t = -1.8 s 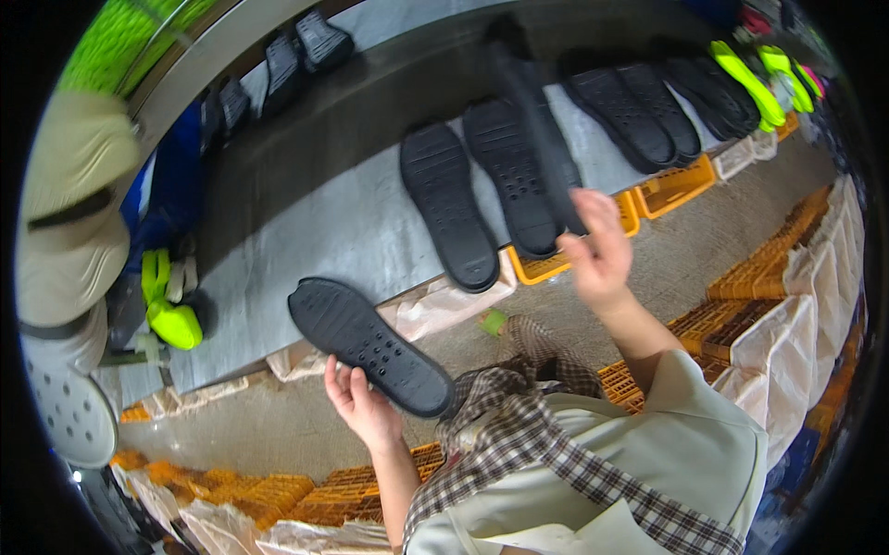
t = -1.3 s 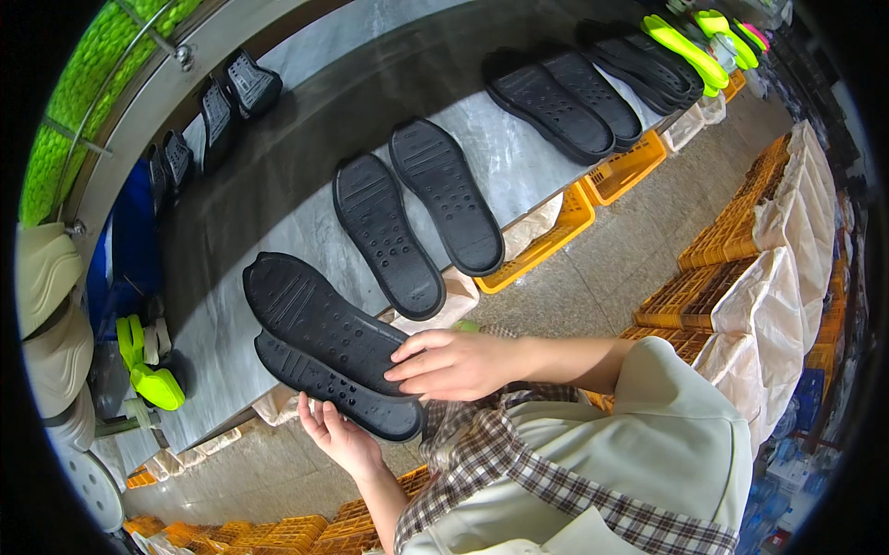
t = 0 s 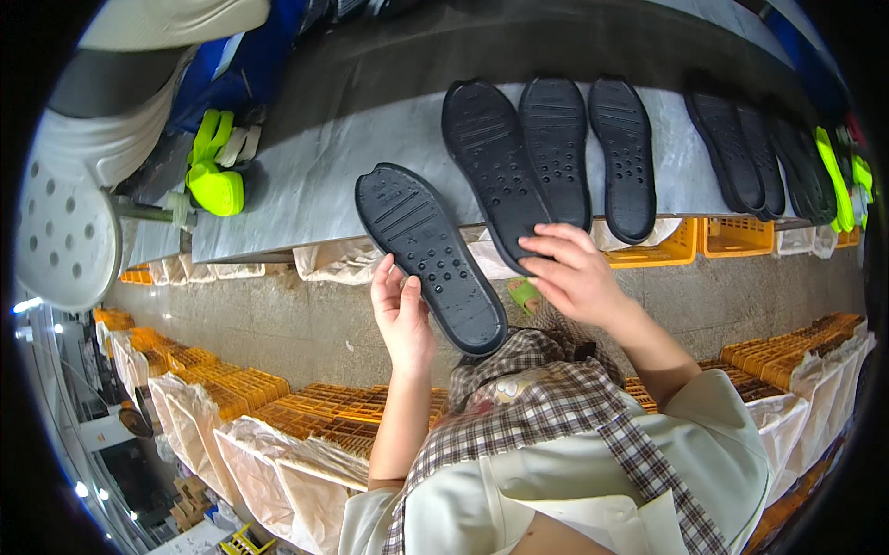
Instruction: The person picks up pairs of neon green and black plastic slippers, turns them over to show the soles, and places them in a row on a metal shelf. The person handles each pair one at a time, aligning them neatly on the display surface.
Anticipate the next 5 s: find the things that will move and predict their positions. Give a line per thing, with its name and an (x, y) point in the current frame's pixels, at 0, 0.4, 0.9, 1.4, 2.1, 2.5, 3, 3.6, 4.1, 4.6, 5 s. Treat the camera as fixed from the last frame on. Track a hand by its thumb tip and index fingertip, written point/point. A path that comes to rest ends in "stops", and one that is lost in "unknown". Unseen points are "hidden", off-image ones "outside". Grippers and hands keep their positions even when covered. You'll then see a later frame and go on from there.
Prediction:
black slipper sole: (431, 259) (427, 263) (428, 261) (433, 257) (618, 193) (671, 202) (677, 192) (650, 164) stops
black slipper sole: (500, 173) (485, 155) stops
black slipper sole: (725, 153) (725, 153) (725, 153) (725, 153) (725, 153) (725, 153) (725, 153) (725, 153) (725, 153) (732, 140) (702, 113)
black slipper sole: (761, 161) (761, 161) (761, 161) (761, 161) (761, 161) (761, 161) (761, 161) (761, 161) (756, 157) (799, 170) (800, 172)
left hand: (413, 279)/(390, 256) (409, 283)/(386, 261) (407, 284)/(386, 261) (410, 282)/(388, 256) (551, 259)/(539, 203) (549, 260)/(560, 226) (565, 264)/(567, 227) (587, 290)/(595, 261) (698, 277)/(716, 242) (747, 216)/(749, 199) (738, 225)/(733, 211)
right hand: (537, 281)/(527, 263) (506, 248)/(495, 231) (556, 260)/(553, 215) (527, 286)/(533, 247) (623, 265)/(645, 211) (665, 258)/(686, 218) (672, 243)/(689, 209) (657, 194)/(662, 179) (767, 184)/(779, 174) (809, 200)/(807, 184) (810, 216)/(809, 199)

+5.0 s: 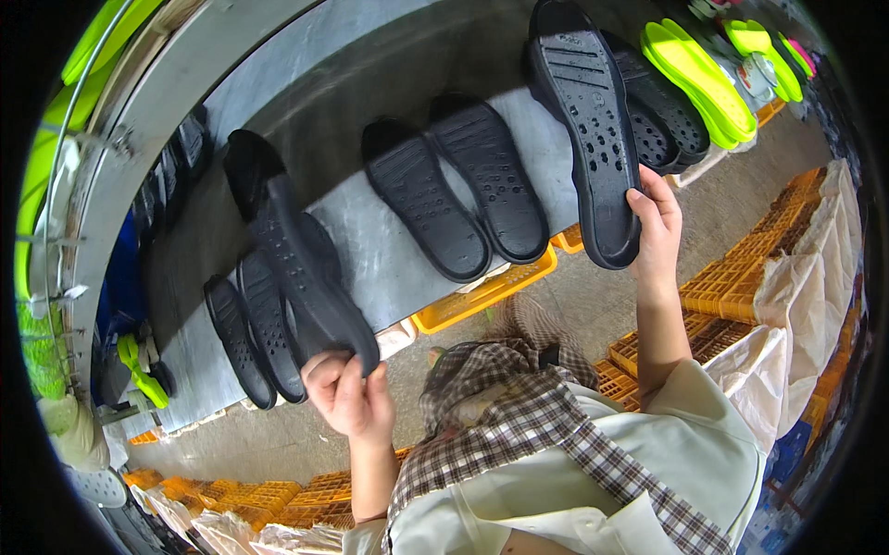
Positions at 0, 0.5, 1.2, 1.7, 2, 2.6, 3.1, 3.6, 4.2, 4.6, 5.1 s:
black slipper sole: (320, 250) (320, 250) (320, 250) (320, 250) (320, 250) (183, 386) (173, 420) (207, 385) (219, 368) (224, 366) (254, 339)
black slipper sole: (301, 257) (333, 264) (204, 402) (270, 334) (263, 337) stops
black slipper sole: (589, 139) (475, 180) (365, 274) (379, 292) (391, 290) (397, 288) (358, 300) (352, 308) (377, 281) (360, 285) (304, 307)
left hand: (387, 360)/(367, 354) (400, 375)/(400, 359) (270, 453)/(259, 450) (308, 408)/(299, 400) (320, 411)/(298, 391) (244, 422)/(230, 420) (236, 444)/(218, 444) (263, 435)/(254, 430) (269, 423)/(259, 416) (273, 422)/(263, 415) (288, 412)/(279, 406)
right hand: (632, 194)/(628, 164) (543, 221)/(534, 189) (421, 301)/(409, 270) (438, 328)/(425, 294) (449, 327)/(438, 294) (455, 323)/(444, 288) (409, 329)/(402, 291) (404, 335)/(399, 299) (419, 312)/(428, 270) (413, 320)/(414, 279) (347, 340)/(351, 303)

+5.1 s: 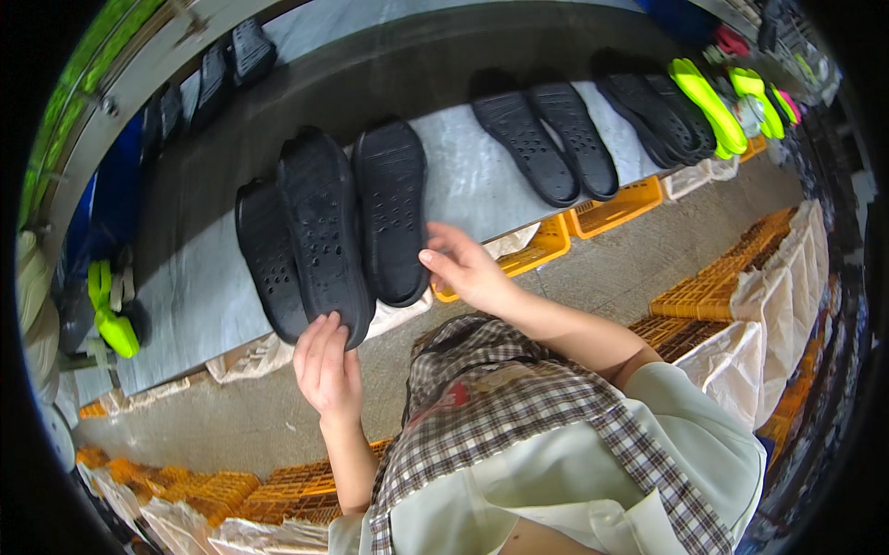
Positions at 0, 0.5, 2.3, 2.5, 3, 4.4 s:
black slipper sole: (325, 236) (367, 207) (588, 134) stops
black slipper sole: (267, 264) (267, 264) (274, 260) (238, 267) (519, 156) (531, 140)
black slipper sole: (329, 241) (329, 241) (329, 241) (329, 241) (329, 241) (379, 209)
black slipper sole: (393, 211) (412, 195) (412, 195) (412, 195) (412, 195) (445, 183)
left hand: (343, 340)/(341, 326) (398, 311)/(404, 286) (271, 308)/(265, 310) (248, 314)/(248, 316) (469, 289)/(438, 243) (372, 247)/(355, 235)
right hand: (427, 258)/(428, 226) (421, 274)/(429, 225) (543, 215)/(538, 201) (516, 253)/(511, 235) (547, 203)/(561, 159) (471, 197)/(469, 172)

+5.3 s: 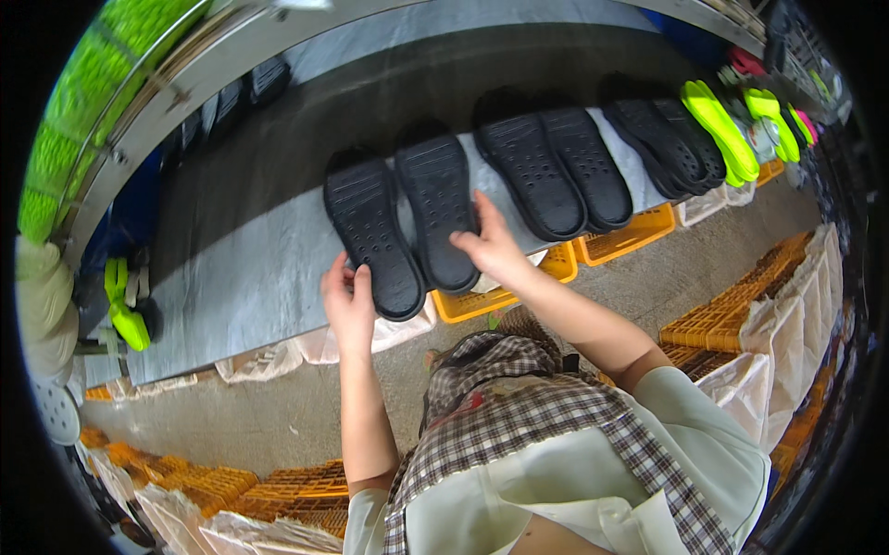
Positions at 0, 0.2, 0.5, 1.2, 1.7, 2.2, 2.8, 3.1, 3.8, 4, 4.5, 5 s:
black slipper sole: (374, 239) (379, 234) (391, 228) (375, 244) stops
black slipper sole: (439, 211) (437, 210) (456, 203) (448, 197) stops
pair of black slipper soles: (269, 79) (269, 79) (269, 79) (269, 79) (279, 79) (289, 78) (196, 396) (187, 468) (192, 484) (192, 504) (188, 504) (189, 489)
left hand: (362, 268)/(344, 254) (366, 263)/(350, 243) (383, 246)/(360, 232) (326, 421)/(316, 410) (312, 450)/(305, 443) (302, 442)/(295, 433) (234, 441)/(222, 417) (193, 465)/(189, 446) (201, 481)/(195, 464) (200, 483)/(195, 464) (198, 479)/(194, 462) (210, 476)/(194, 461)
right hand: (457, 234)/(479, 191) (460, 237)/(473, 183) (473, 229)/(479, 173) (305, 186)/(277, 165) (295, 89)/(308, 87) (314, 71)/(320, 72) (275, 407)/(254, 358) (273, 452)/(230, 427) (266, 456)/(223, 441) (266, 506)/(201, 469) (260, 521)/(191, 476) (229, 497)/(196, 462)

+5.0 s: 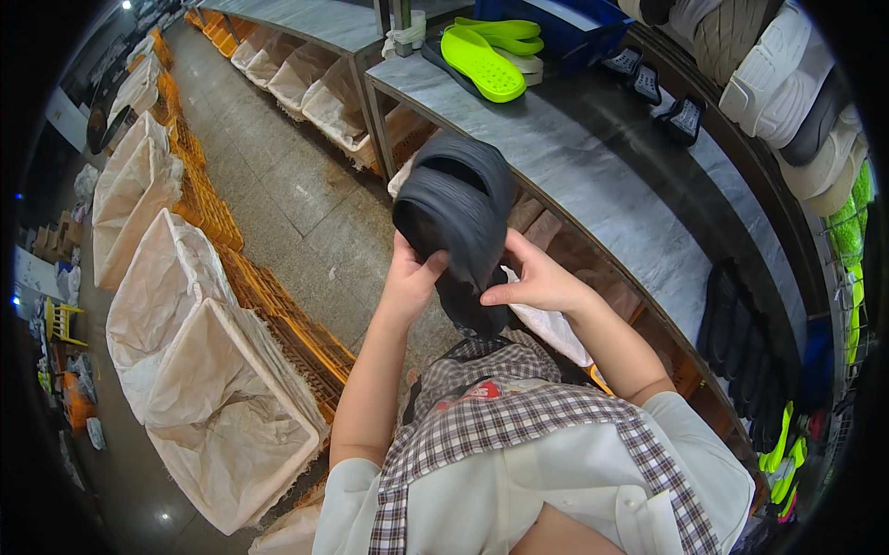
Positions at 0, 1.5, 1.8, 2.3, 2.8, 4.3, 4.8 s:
pair of black slipper soles: (456, 229) (476, 240) (479, 234) (567, 225) (681, 269) stops
pair of black slipper soles: (681, 119) (681, 119) (681, 119) (681, 119) (681, 119) (618, 188) (417, 226)
left hand: (447, 249)/(425, 208) (467, 262)/(446, 215) (472, 274)/(450, 214) (526, 266)/(505, 213) (505, 271)/(502, 257) (528, 247)/(516, 224) (378, 203)/(417, 188)
right hand: (482, 303)/(471, 224) (519, 301)/(499, 252) (519, 318)/(509, 259) (552, 285)/(589, 226) (688, 282)/(692, 268) (673, 256)/(656, 221) (497, 351)/(488, 242)

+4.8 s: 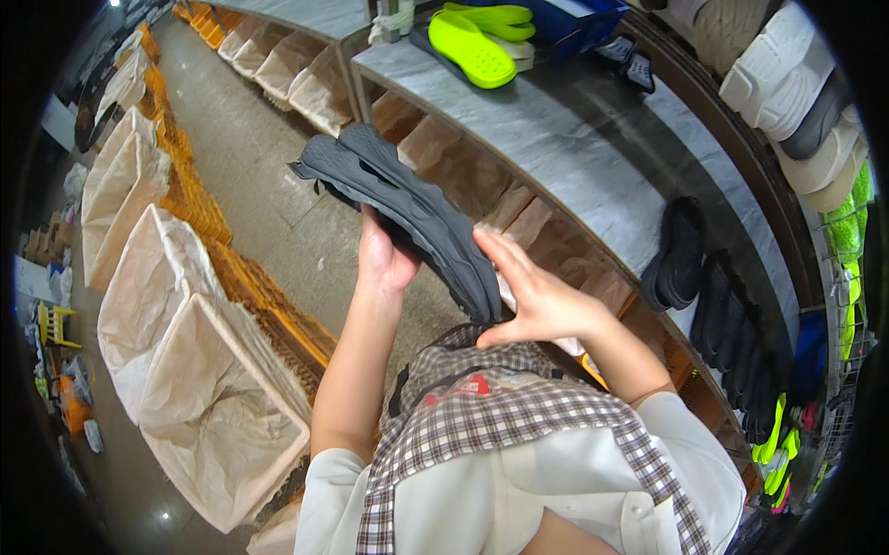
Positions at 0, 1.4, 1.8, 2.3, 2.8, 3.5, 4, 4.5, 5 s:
pair of black slipper soles: (403, 215) (450, 209) (459, 214) (480, 249) (499, 215) (469, 218) (470, 217) (474, 216) (486, 266)
left hand: (362, 193)/(403, 176) (448, 221)/(430, 191) (458, 233)/(439, 197) (467, 244)/(435, 187) (467, 239)/(435, 190) (438, 225)/(467, 216) (431, 232)/(463, 223) (452, 235)/(436, 186) (420, 209)/(422, 193)
right hand: (486, 344)/(476, 231) (492, 282)/(489, 214) (495, 293)/(489, 218) (492, 272)/(490, 209) (472, 278)/(488, 203) (533, 220)/(497, 214) (540, 263)/(495, 238) (524, 266)/(508, 212) (525, 221)/(487, 217)

